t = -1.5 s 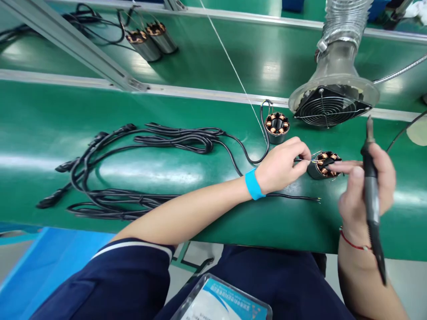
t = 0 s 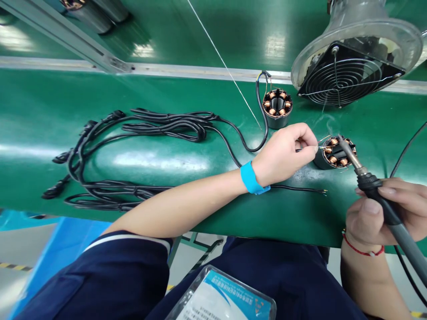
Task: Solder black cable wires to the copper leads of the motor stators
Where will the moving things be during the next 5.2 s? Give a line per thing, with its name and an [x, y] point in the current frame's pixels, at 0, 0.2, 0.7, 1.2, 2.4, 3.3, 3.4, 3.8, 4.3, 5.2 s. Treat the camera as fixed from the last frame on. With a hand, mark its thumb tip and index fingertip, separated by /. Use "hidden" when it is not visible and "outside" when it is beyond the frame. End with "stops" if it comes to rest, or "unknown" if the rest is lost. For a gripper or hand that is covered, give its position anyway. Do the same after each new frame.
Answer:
soldering iron: [384, 204] [384, 196] [368, 167] [356, 166] [354, 170] [361, 170] [382, 199] [389, 239] [382, 236] [387, 211]
thin silver solder wire: [225, 67] [222, 62] [213, 42] [206, 38] [230, 21] [220, 32] [216, 39] [219, 59] [226, 71] [223, 65]
left hand: [311, 150]/[311, 151] [311, 149]/[310, 150] [309, 147]/[311, 150] [318, 155]/[315, 156] [316, 152]/[321, 156] [311, 154]/[313, 159] [312, 158]/[314, 162] [312, 163]/[315, 167] [314, 163]/[315, 167] [316, 163]/[316, 166]
right hand: [353, 198]/[380, 183] [350, 183]/[397, 159] [333, 161]/[364, 127] [326, 163]/[356, 134] [327, 164]/[338, 133] [323, 172]/[344, 137] [351, 180]/[384, 148] [360, 220]/[372, 208] [349, 220]/[357, 213] [354, 201]/[402, 188]

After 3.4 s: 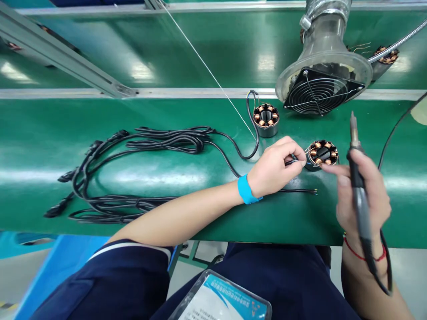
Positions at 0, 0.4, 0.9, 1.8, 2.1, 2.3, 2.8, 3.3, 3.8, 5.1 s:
soldering iron: [359, 191] [368, 226] [363, 225] [363, 201] [363, 181] [357, 180] [335, 158] [341, 158] [336, 162] [360, 160]
copper-wound motor stator: [322, 156] [322, 156] [322, 156] [322, 156] [322, 156] [322, 155] [315, 157] [316, 162] [320, 163] [282, 130]
copper-wound motor stator: [387, 58] [387, 58] [387, 58] [387, 58] [387, 58] [387, 58] [387, 58] [387, 58] [387, 58] [220, 56]
left hand: [300, 161]/[302, 164] [300, 166]/[303, 169] [302, 165]/[302, 169] [304, 165]/[304, 167] [304, 164]/[304, 166] [305, 164]/[304, 166] [303, 157]/[297, 162] [311, 153]/[307, 156] [320, 167]/[307, 167] [229, 67]/[220, 51]
right hand: [335, 178]/[353, 148] [345, 213]/[351, 200] [337, 214]/[341, 207] [338, 197]/[370, 179] [332, 175]/[355, 141] [330, 173]/[342, 146] [324, 157]/[314, 134] [321, 157]/[326, 134] [315, 169]/[317, 142] [335, 155]/[346, 138]

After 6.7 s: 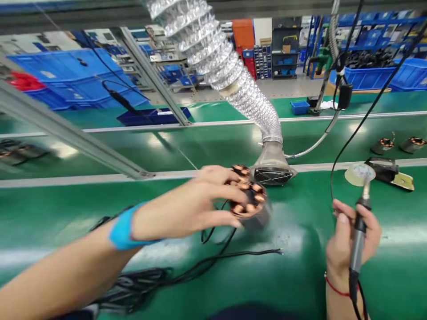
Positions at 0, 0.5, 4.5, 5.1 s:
soldering iron: [359, 236] [376, 237] [321, 220] [286, 248]
copper-wound motor stator: [252, 206] [315, 220] stops
copper-wound motor stator: [240, 176] [305, 199] stops
thin silver solder wire: [165, 157] [165, 157] [89, 133] [101, 200]
left hand: [242, 224]/[247, 207] [290, 206]/[293, 199] [182, 247]/[182, 257] [195, 225]/[197, 225]
right hand: [339, 217]/[357, 209] [356, 214]/[381, 205] [308, 218]/[313, 205] [274, 242]/[267, 233]

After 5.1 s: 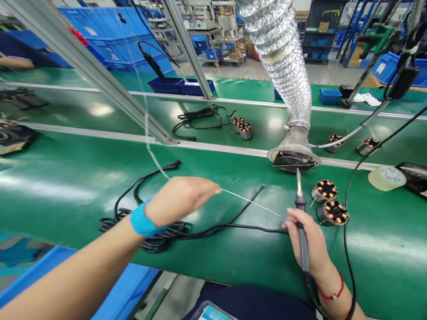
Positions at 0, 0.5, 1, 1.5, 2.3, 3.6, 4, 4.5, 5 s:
soldering iron: [302, 231] [308, 241] [367, 227] [351, 221] [327, 211] [307, 221] [306, 220] [309, 215] [329, 219]
copper-wound motor stator: [332, 213] [332, 213] [346, 211] [356, 211] [375, 212] stops
copper-wound motor stator: [324, 191] [324, 191] [324, 191] [317, 197] [304, 207] [292, 216] [292, 213] [293, 209] [290, 209]
copper-wound motor stator: [334, 143] [334, 143] [334, 143] [334, 143] [334, 143] [334, 143] [334, 143] [334, 143] [258, 136]
black power cable: [143, 238] [143, 238] [137, 231] [150, 229] [146, 226] stops
black power cable: [130, 227] [130, 227] [139, 222] [149, 220] stops
thin silver solder wire: [150, 147] [219, 162] [143, 176] [179, 173] [199, 159] [213, 157] [195, 167] [192, 165] [216, 120]
left hand: [217, 192]/[217, 193] [260, 220]/[256, 225] [209, 238]/[214, 233] [218, 234]/[224, 237] [269, 195]/[273, 197] [280, 210]/[277, 217] [282, 207]/[280, 211] [280, 202]/[280, 214] [259, 138]/[259, 129]
right hand: [290, 223]/[286, 213] [299, 231]/[291, 223] [349, 222]/[354, 213] unknown

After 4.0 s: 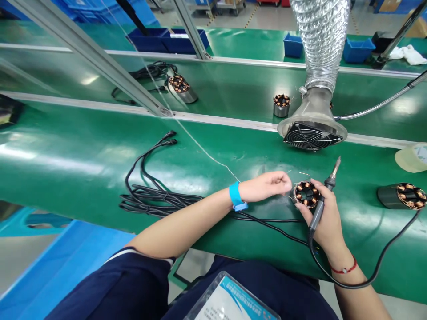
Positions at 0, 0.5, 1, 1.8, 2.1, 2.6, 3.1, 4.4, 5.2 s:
soldering iron: [322, 203] [325, 198] [346, 202] [331, 197] [333, 196] [338, 191] [376, 215] [387, 220] [330, 202]
copper-wound motor stator: [282, 106] [282, 106] [265, 104] [283, 104] [283, 101] [271, 105] [235, 126] [342, 170] [342, 170]
copper-wound motor stator: [382, 117] [382, 117] [382, 117] [295, 98] [299, 96] [290, 97] [299, 98] [372, 170] [372, 170]
thin silver solder wire: [193, 140] [189, 138] [216, 86] [216, 101] [216, 107] hidden hidden [204, 105] [195, 138]
left hand: [295, 188]/[292, 192] [293, 183]/[292, 195] [267, 108]/[267, 98] [283, 117]/[285, 102] [287, 110]/[280, 105] [284, 98]/[272, 100] [255, 107]/[245, 105] [291, 172]/[297, 163] [267, 209]/[271, 202]
right hand: [298, 204]/[312, 184] [302, 203]/[314, 180] [325, 194]/[339, 179] [320, 192]/[327, 179] [323, 193]/[330, 178] [329, 190]/[336, 174] [353, 200]/[378, 187] [362, 203]/[395, 197] [310, 203]/[319, 179]

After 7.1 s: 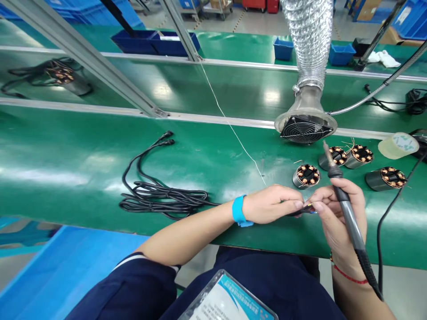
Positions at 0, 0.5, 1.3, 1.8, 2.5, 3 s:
soldering iron: [346, 206] [344, 204] [324, 188] [342, 192] [331, 191] [330, 189]
black power cable: [163, 196] [163, 196] [163, 197] [159, 201] stops
left hand: [305, 206]/[294, 218] [303, 208]/[304, 213] [299, 183]/[293, 186] [290, 168]/[289, 172] stops
right hand: [313, 203]/[332, 182] [313, 203]/[329, 182] [304, 184]/[315, 167] [329, 186]/[329, 176] [324, 191]/[320, 186] [326, 191]/[321, 185]

